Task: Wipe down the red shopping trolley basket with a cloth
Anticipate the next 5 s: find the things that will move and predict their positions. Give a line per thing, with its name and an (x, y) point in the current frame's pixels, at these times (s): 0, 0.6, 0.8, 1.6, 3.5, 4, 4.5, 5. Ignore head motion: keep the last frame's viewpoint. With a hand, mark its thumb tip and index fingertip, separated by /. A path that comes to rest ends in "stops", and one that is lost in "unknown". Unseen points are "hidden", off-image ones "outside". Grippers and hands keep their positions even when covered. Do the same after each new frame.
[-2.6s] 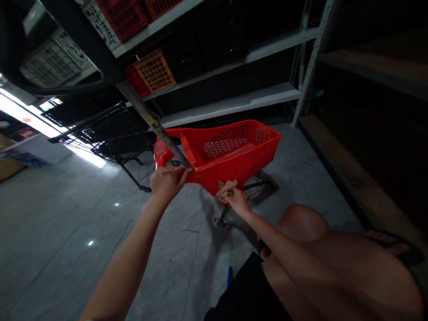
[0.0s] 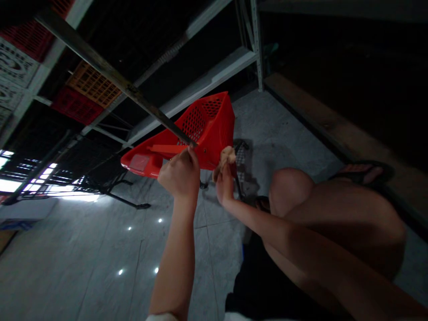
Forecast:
red shopping trolley: (197, 138) (192, 136) (185, 140) (193, 150) (190, 156) (204, 143) (206, 146) (217, 142)
beige cloth: (225, 160) (185, 137) (187, 144) (207, 117) (189, 156) (206, 155) (195, 146) (202, 179)
left hand: (189, 147)/(189, 160) (168, 151)/(177, 160) (186, 145)/(193, 155) (178, 155)/(182, 160) (179, 160)/(171, 146) (208, 166)/(200, 141) (232, 148)/(217, 127) (204, 188)/(199, 168)
right hand: (219, 170)/(219, 157) (198, 168)/(181, 152) (206, 156)/(184, 147) (215, 141)/(197, 130) (183, 140)/(164, 124) (224, 112)/(230, 119) (232, 112)/(234, 115) (259, 96)/(251, 103)

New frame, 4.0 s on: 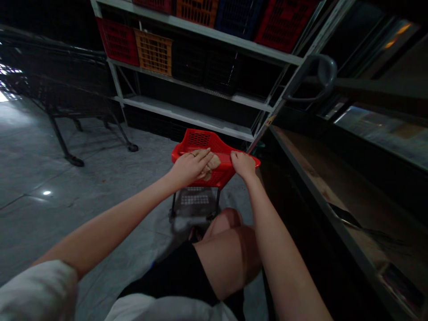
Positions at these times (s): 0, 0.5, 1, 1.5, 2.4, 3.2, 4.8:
red shopping trolley: (207, 159) (207, 161) (212, 164) (211, 160) (210, 153) (195, 152) (211, 158)
beige cloth: (210, 165) (207, 156) (203, 175) (239, 177) (206, 162) (179, 168) (195, 168)
left hand: (206, 172)/(213, 156) (226, 173)/(227, 157) (199, 181)/(206, 168) (239, 183)/(229, 173) (201, 144)/(206, 149) (184, 171)/(182, 163) (202, 179)/(200, 167)
right hand: (233, 154)/(231, 159) (237, 157)/(234, 159) (251, 162)/(244, 161) (234, 151)/(228, 148) (225, 152)/(223, 159) (220, 151)/(218, 161) (226, 160)/(226, 166)

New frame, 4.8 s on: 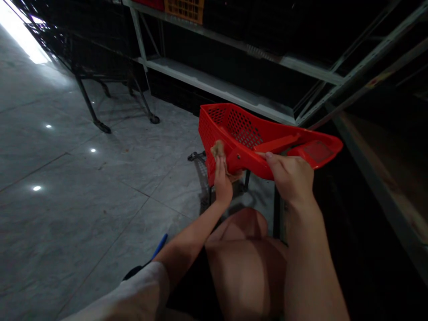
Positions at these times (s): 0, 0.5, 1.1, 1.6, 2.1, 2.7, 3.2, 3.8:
red shopping trolley: (244, 144) (244, 143) (238, 137) (244, 139) (245, 153) (236, 167) (229, 169) (222, 169)
beige cloth: (219, 153) (231, 151) (210, 166) hidden hidden (270, 165) (276, 176) (275, 171)
left hand: (225, 169)/(225, 153) (230, 161)/(229, 146) (211, 169)/(210, 163) (256, 153)/(275, 154) (258, 165)/(258, 164) (277, 156)/(287, 161) (269, 194)/(286, 198) (256, 182)/(283, 184)
right hand: (269, 153)/(263, 159) (266, 159)/(261, 155) (269, 161)/(264, 154) (289, 166)/(276, 162) (289, 175)/(283, 181) (293, 192)/(287, 203) (288, 203)/(282, 213) (290, 200)/(283, 211)

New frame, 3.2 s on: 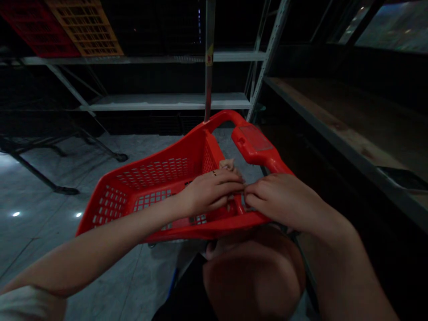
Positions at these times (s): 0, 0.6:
left hand: (229, 192)/(245, 188) (214, 185)/(235, 177)

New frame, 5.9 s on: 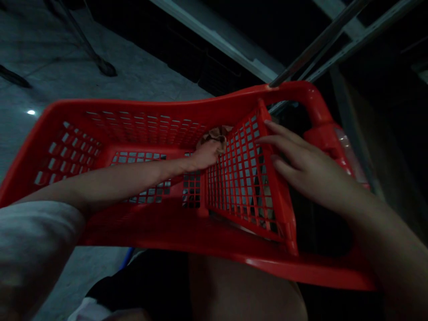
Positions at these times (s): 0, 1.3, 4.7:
red shopping trolley: (177, 178) (179, 190) (231, 171)
beige cloth: (215, 138) (245, 125) (173, 193)
left hand: (219, 160)/(224, 160) (228, 140)/(251, 130) (141, 190)/(168, 192)
right hand: (271, 159)/(253, 143) (266, 162)/(254, 140) (258, 189)/(251, 180)

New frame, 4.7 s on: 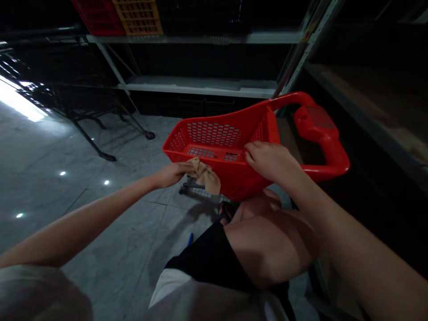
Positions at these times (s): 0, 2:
red shopping trolley: (231, 150) (249, 135)
beige cloth: (203, 175) (216, 142)
left hand: (186, 173)/(201, 174) (212, 141)/(213, 137)
right hand: (247, 153)/(248, 154) (281, 128)/(282, 132)

